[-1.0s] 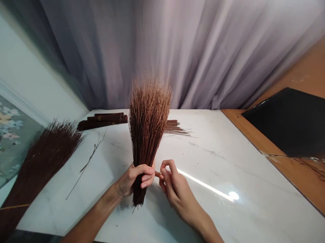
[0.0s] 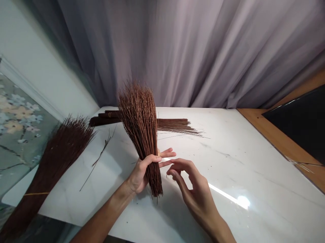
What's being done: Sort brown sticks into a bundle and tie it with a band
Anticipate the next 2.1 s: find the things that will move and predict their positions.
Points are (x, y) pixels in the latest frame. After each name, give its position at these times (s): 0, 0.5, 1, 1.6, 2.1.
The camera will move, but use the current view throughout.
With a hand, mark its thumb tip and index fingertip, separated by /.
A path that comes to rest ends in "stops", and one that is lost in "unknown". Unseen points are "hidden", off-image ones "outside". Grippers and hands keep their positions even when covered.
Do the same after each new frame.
bundle of brown sticks: (145, 140) (150, 143) (151, 146) (144, 142) (132, 136)
yellow rubber band: hidden hidden hidden (163, 159) (159, 170)
left hand: (161, 158)/(168, 159) (165, 161)/(169, 163) (163, 161)/(160, 171) (159, 157)/(154, 162) (153, 151)/(147, 155)
right hand: (175, 170)/(172, 163) (174, 165)/(169, 160) (178, 167)/(169, 159) (182, 165)/(175, 171) (156, 205)/(153, 181)

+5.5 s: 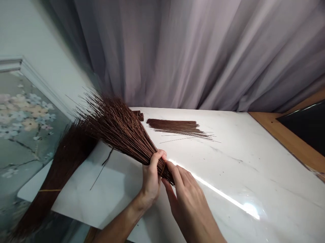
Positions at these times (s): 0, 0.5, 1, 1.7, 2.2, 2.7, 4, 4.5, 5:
bundle of brown sticks: (133, 140) (134, 138) (140, 138) (182, 120) (190, 136) (194, 145) (187, 150) (185, 150) (187, 152)
yellow rubber band: (163, 169) hidden hidden hidden (173, 178) (184, 180) (185, 178) hidden hidden

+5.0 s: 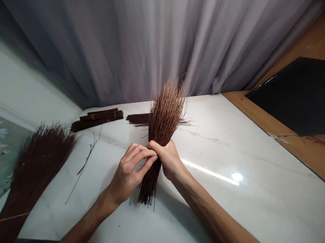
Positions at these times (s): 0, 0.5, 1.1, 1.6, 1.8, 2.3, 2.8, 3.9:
bundle of brown sticks: (159, 142) (160, 139) (160, 132) (138, 130) (129, 132) (133, 140) (141, 146) (147, 146)
yellow rubber band: hidden hidden hidden (138, 168) (132, 171) (134, 176) (145, 169) (147, 166)
left hand: (153, 157)/(157, 157) (151, 151)/(150, 150) (153, 142)/(149, 128) (146, 138)/(140, 133) (128, 135)/(142, 141) (123, 138)/(145, 151) (135, 141)/(153, 153) (144, 148)/(145, 134)
right hand: (150, 147)/(160, 147) (147, 140)/(152, 144) (155, 130)/(156, 125) (149, 135)/(142, 130) (155, 148)/(150, 141) (155, 181)/(145, 171) (160, 167)/(154, 159) (159, 165)/(151, 161)

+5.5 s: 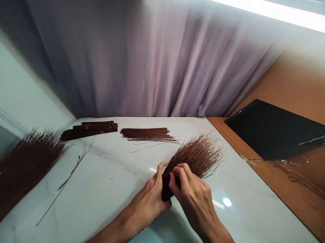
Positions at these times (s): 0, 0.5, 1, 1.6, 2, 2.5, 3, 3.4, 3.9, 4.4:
bundle of brown sticks: (172, 179) (170, 179) (171, 176) (164, 177) (163, 174) (163, 171) (151, 166) (151, 166) (152, 166) (141, 157)
yellow rubber band: (167, 174) (167, 170) (166, 182) (162, 177) (159, 177) (156, 174) (145, 167) (144, 165) (146, 166) (147, 160)
yellow rubber band: hidden hidden hidden hidden hidden hidden (172, 174) (166, 176) (167, 183) (157, 188)
left hand: (164, 198)/(169, 165) (161, 197)/(166, 164) (167, 195)/(168, 164) (173, 187)/(164, 163) (171, 182)/(163, 163) (173, 174)/(167, 168) (155, 163)/(158, 165) (155, 162)/(157, 161) (157, 165)/(157, 162) (145, 153)/(151, 152)
right hand: (175, 173)/(173, 177) (179, 173)/(176, 172) (185, 182)/(179, 177) (288, 187)/(292, 195) outside (295, 179)/(304, 188) (178, 182)/(168, 178) (170, 189)/(159, 188) (173, 189)/(162, 186) (166, 210)/(159, 221)

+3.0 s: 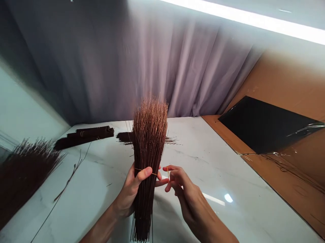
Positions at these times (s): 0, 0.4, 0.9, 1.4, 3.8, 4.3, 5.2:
bundle of brown sticks: (147, 169) (147, 169) (148, 169) (137, 160) (140, 154) (142, 158) (164, 168)
yellow rubber band: (141, 170) (140, 168) (143, 170) (143, 163) (148, 166) (138, 172) (167, 183)
yellow rubber band: (169, 175) (162, 178) (164, 185) (155, 191) hidden (149, 186) (168, 189)
left hand: (151, 166)/(154, 167) (151, 165)/(154, 164) (153, 167)/(154, 165) (140, 157)/(146, 155) (143, 161)/(144, 149) (152, 168)/(151, 155) (160, 186)/(155, 162)
right hand: (175, 182)/(165, 180) (168, 190)/(157, 191) (170, 190)/(159, 188) (164, 212)/(158, 224) unknown

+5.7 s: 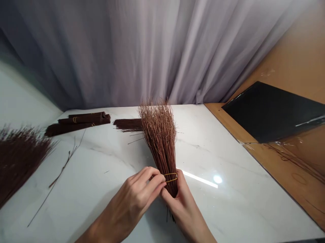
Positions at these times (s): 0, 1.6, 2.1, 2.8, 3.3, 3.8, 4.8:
bundle of brown sticks: (165, 159) (163, 167) (164, 162) (166, 155) (150, 144) (149, 150) (151, 154)
yellow rubber band: (170, 174) (165, 180) (165, 180) (166, 176) (154, 167) (151, 171) (152, 161)
yellow rubber band: (171, 180) (165, 181) (166, 182) (166, 177) (154, 168) (151, 173) (152, 162)
left hand: (161, 187)/(169, 188) (154, 187)/(157, 189) (151, 163)/(155, 162) (155, 161)/(160, 153) (161, 139)/(159, 138) (157, 143)/(153, 144) (156, 142)/(153, 142)
right hand: (162, 180)/(164, 177) (155, 188)/(158, 193) unknown

